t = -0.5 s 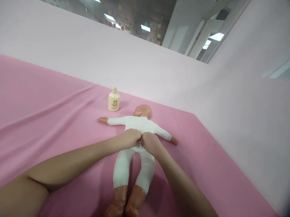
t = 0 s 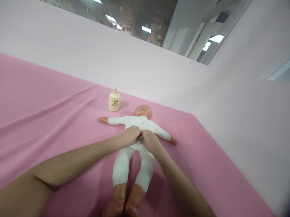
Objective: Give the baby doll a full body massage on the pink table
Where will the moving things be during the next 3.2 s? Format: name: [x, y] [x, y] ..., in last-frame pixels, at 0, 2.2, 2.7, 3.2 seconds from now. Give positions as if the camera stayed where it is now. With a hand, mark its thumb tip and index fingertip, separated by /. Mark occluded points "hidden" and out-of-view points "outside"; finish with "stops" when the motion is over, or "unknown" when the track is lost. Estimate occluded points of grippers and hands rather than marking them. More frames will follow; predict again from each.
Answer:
right hand: [144, 136]/[140, 137] [150, 143]/[143, 143] [151, 140]/[144, 138] [147, 134]/[144, 135]

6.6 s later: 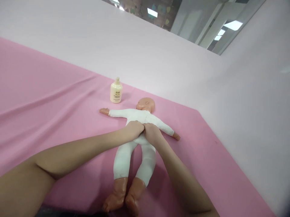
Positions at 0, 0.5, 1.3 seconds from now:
right hand: [145, 128]/[142, 130] [147, 126]/[143, 127] [146, 118]/[144, 119]

